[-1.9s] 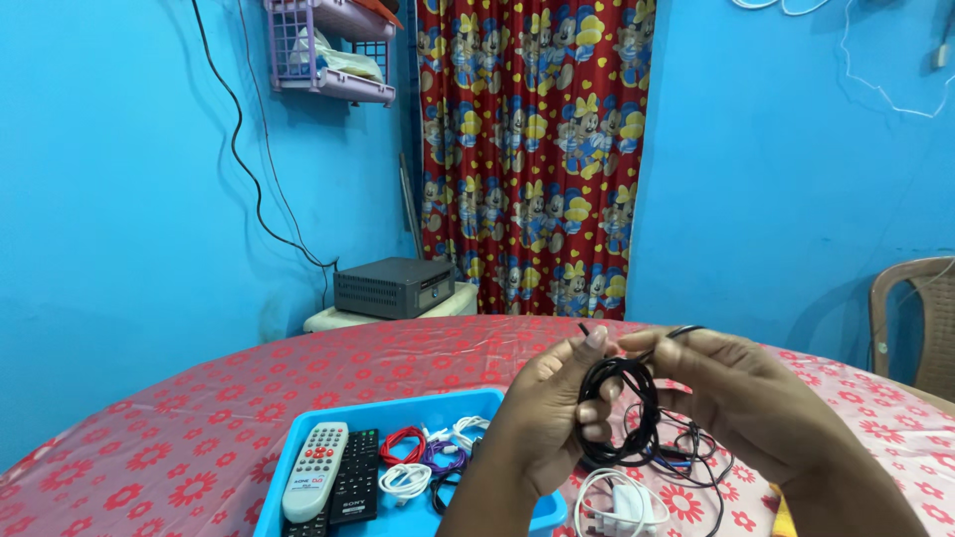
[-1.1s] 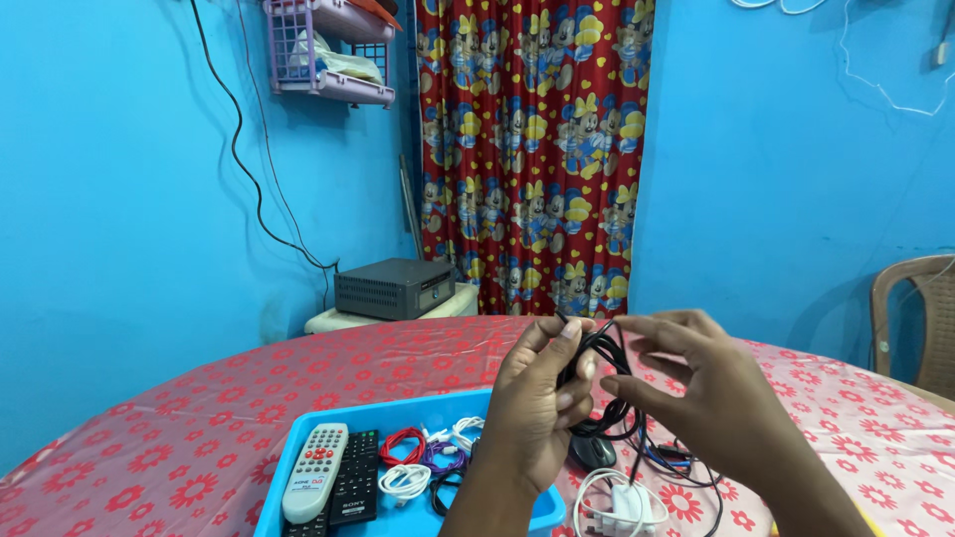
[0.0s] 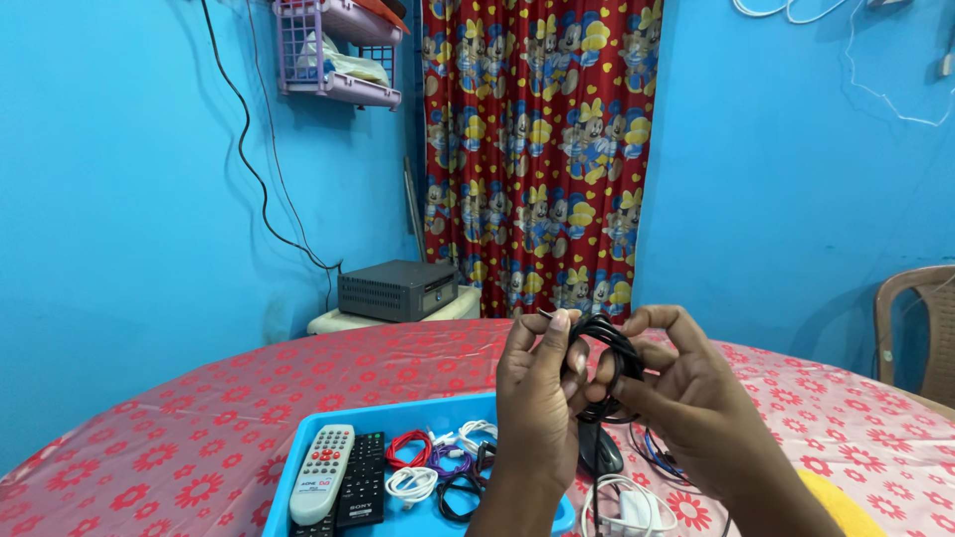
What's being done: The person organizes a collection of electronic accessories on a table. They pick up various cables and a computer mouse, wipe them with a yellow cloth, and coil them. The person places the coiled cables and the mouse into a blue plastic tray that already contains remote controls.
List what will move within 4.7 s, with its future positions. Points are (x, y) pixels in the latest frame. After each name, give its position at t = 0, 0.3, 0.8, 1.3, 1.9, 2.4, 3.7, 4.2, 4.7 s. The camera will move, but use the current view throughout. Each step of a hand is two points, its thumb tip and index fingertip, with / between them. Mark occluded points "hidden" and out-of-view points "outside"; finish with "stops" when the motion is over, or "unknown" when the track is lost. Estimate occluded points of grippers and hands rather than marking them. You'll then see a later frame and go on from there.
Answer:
coiled black cable: (606, 368) (609, 374) (597, 375) (597, 370) (609, 384) (561, 363) (582, 361) (589, 359) (569, 356)
left hand: (563, 316)/(568, 330) (570, 322)/(577, 334) (556, 320)/(566, 327) (543, 321)/(556, 329) (593, 335)/(596, 339) (504, 314)/(521, 318) (555, 332)/(557, 331) (566, 336)/(555, 334) (538, 331)/(536, 326)
right hand: (620, 380)/(628, 334) (620, 382)/(627, 338) (620, 374)/(623, 363) (650, 334)/(619, 331) (664, 325)/(629, 348) (657, 369)/(632, 358) (616, 360)/(613, 352) (596, 371)/(614, 350) (636, 358)/(615, 341)

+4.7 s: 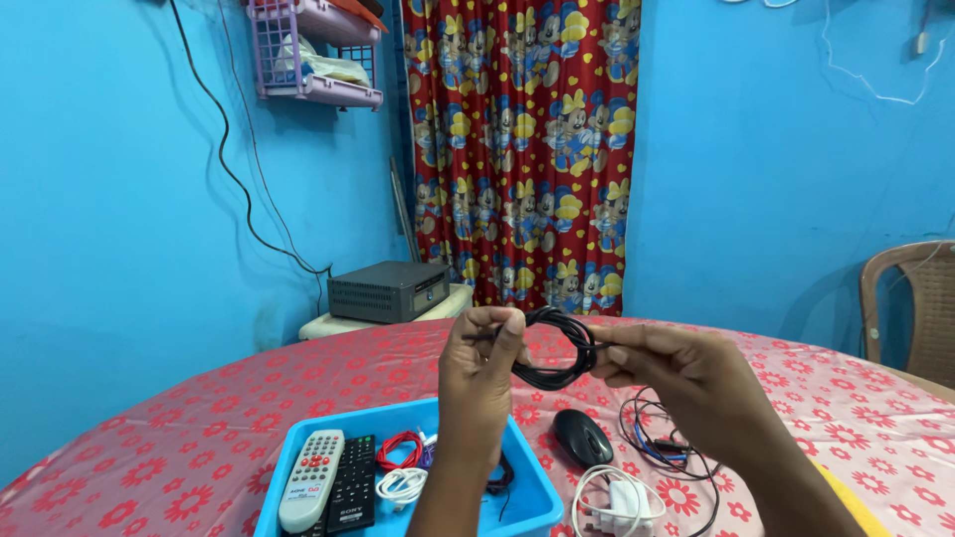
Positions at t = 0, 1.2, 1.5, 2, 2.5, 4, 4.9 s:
coiled black cable: (552, 349) (558, 382) (555, 375) (571, 375) (575, 385) (620, 406) (448, 476)
left hand: (519, 325)/(517, 320) (537, 344)/(558, 319) (524, 345)/(542, 316) (559, 351)/(569, 333) (563, 352)/(554, 354) (615, 369)/(605, 381) (421, 487)/(428, 458)
right hand: (620, 349)/(598, 332) (590, 383)/(578, 372) (579, 388)/(564, 399) (607, 355)/(578, 371) (607, 388)/(578, 365) (629, 345)/(621, 357) (457, 487)/(456, 463)

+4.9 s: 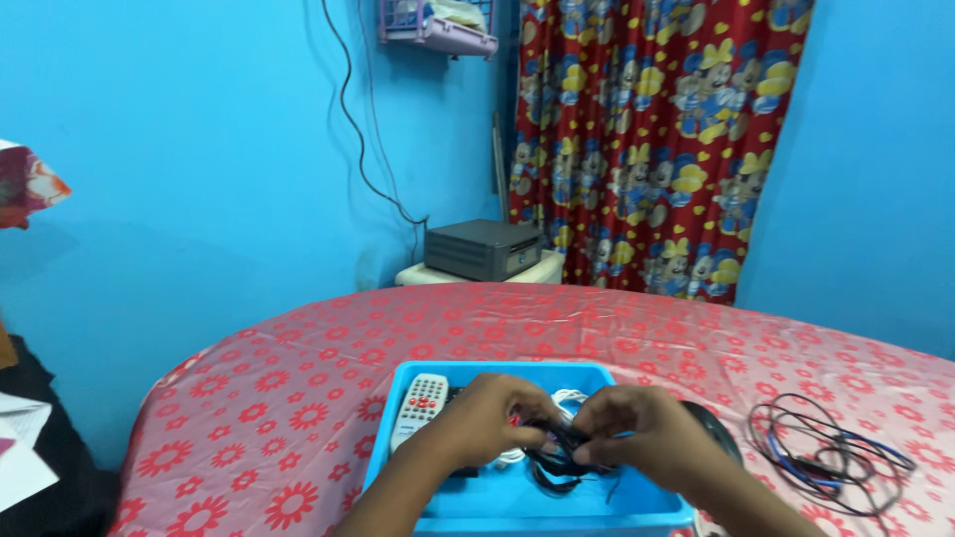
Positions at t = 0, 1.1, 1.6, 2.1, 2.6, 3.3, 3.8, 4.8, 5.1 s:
coiled black cable: (558, 445) (511, 476) (516, 488) stops
white charger with cable: (707, 525) (707, 525) (707, 525) (798, 531) outside (895, 506) (942, 514) (856, 461) (882, 476)
yellow cloth: outside outside outside outside outside outside outside (880, 462) (893, 451)
left hand: (548, 452)/(555, 424) (496, 487)/(501, 470) (623, 495)/(621, 485) outside/(759, 501) (755, 532)/(742, 497) (713, 484)/(703, 416) (912, 524)/(879, 448) (814, 434)/(809, 431) (851, 443)/(848, 446)
right hand: (584, 460)/(583, 435) (600, 472)/(579, 458) (816, 512)/(799, 494) (771, 511)/(785, 496) outside/(757, 465) (875, 527)/(883, 434) outside/(929, 421) (921, 482)/outside (886, 474)/(918, 434)

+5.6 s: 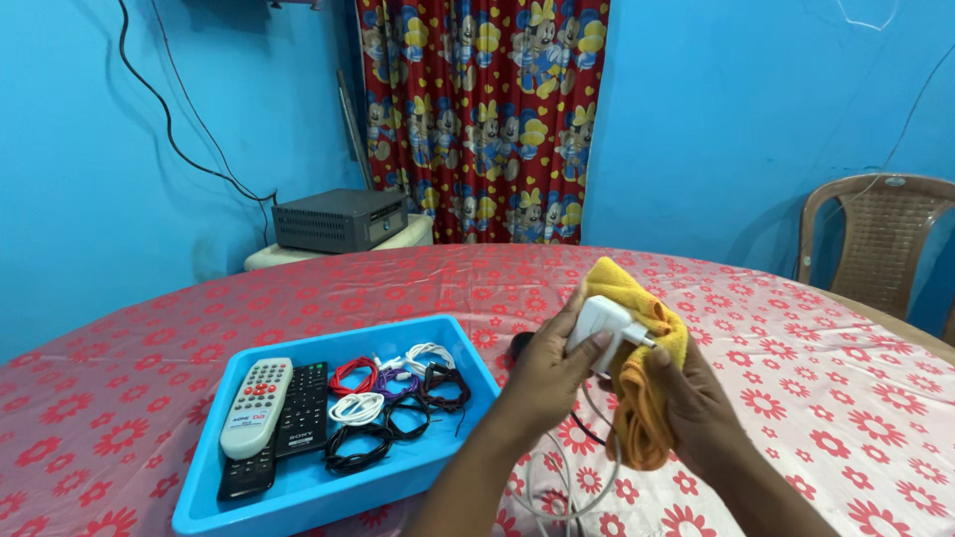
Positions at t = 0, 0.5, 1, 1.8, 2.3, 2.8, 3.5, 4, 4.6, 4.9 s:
white charger with cable: (601, 333) (603, 349) (608, 343) (629, 371) (574, 314) (501, 301) (612, 436) (643, 460) (499, 503) (508, 518)
yellow cloth: (643, 355) (640, 369) (642, 370) (687, 430) (640, 435) (688, 350) (637, 363) (652, 354) (743, 354) (703, 344)
left hand: (605, 331)/(589, 288) (627, 345)/(613, 333) (645, 354)/(643, 329) (649, 375)/(623, 333) (578, 305)/(555, 286) (507, 296)/(488, 247) (635, 394)/(627, 330) (642, 367)/(633, 322) (467, 258)/(511, 269) (560, 283)/(569, 316)
right hand: (664, 347)/(635, 321) (678, 333)/(620, 320) (661, 335)/(632, 315) (650, 332)/(606, 352) (604, 381)/(591, 385) (653, 346)/(685, 341) (621, 387)/(641, 350) (625, 375)/(648, 345) (716, 324)/(754, 321) (685, 338)/(718, 332)

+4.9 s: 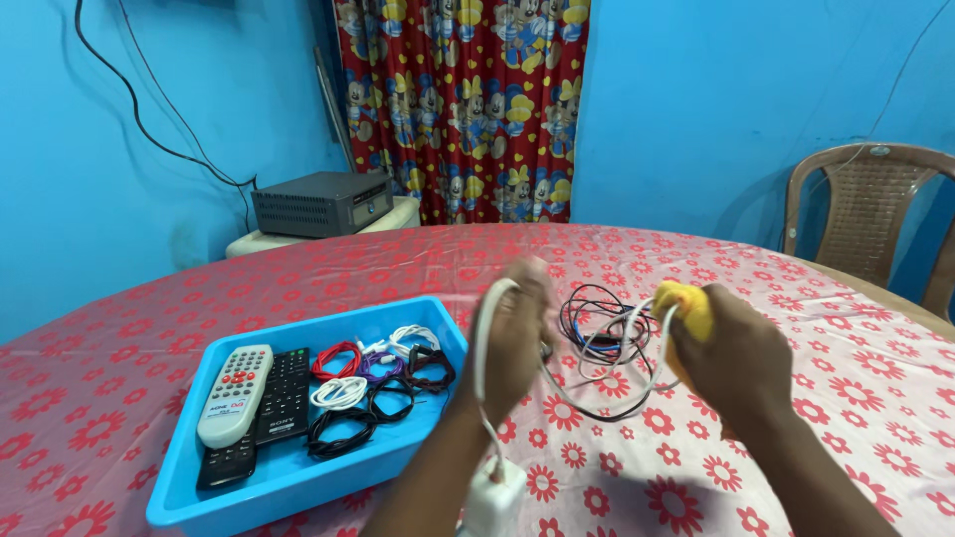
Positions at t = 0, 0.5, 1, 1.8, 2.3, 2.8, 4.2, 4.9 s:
white charger with cable: (492, 500) (552, 528) (493, 512) (478, 500) (495, 510) (468, 516) (520, 420) (519, 454)
yellow cloth: (682, 321) (661, 317) (640, 322) (684, 335) (758, 396) stops
left hand: (539, 263)/(550, 297) (590, 303)/(596, 330) (573, 287)/(566, 331) (463, 235)/(476, 219) (515, 261)/(534, 251) (585, 345)/(548, 263) (519, 263)/(562, 295) (584, 326)/(590, 410)
right hand: (668, 315)/(700, 309) (644, 311)/(678, 312) (626, 333)/(656, 317) (668, 343)/(692, 326) (657, 328)/(652, 308) (605, 347)/(592, 347) (638, 316)/(626, 317) (602, 354)/(611, 333)

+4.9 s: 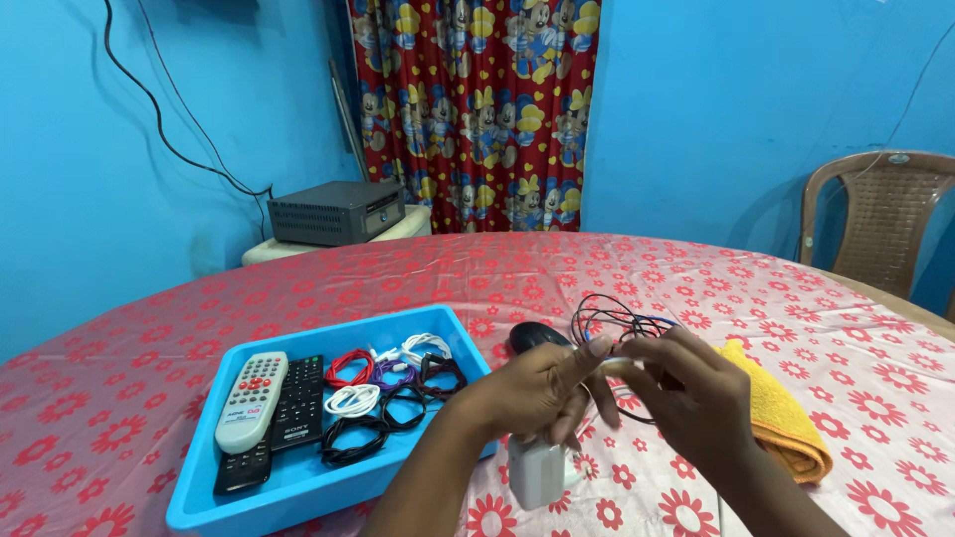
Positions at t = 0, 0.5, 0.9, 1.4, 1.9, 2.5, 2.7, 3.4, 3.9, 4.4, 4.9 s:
white charger with cable: (536, 468) (581, 494) (555, 454) (531, 447) (568, 462) (561, 459) (521, 483) (574, 485) (555, 436) (548, 453) (529, 457)
left hand: (601, 340)/(607, 425) (606, 339)/(647, 307) (601, 324)/(601, 267) (601, 345)/(598, 408) (594, 317)/(636, 310) (630, 364)/(619, 303) (606, 358)/(595, 398) (624, 377)/(642, 314) (595, 318)/(570, 256) (541, 280)/(629, 343) (592, 308)/(593, 377)
right hand: (619, 368)/(627, 347) (613, 387)/(567, 384) (581, 436)/(583, 438) (628, 365)/(624, 347) (604, 415)/(573, 369) (613, 406)/(602, 393) (633, 378)/(624, 358) (621, 388)/(571, 430) (585, 457)/(589, 433) (639, 278)/(600, 291) (564, 269)/(545, 290)

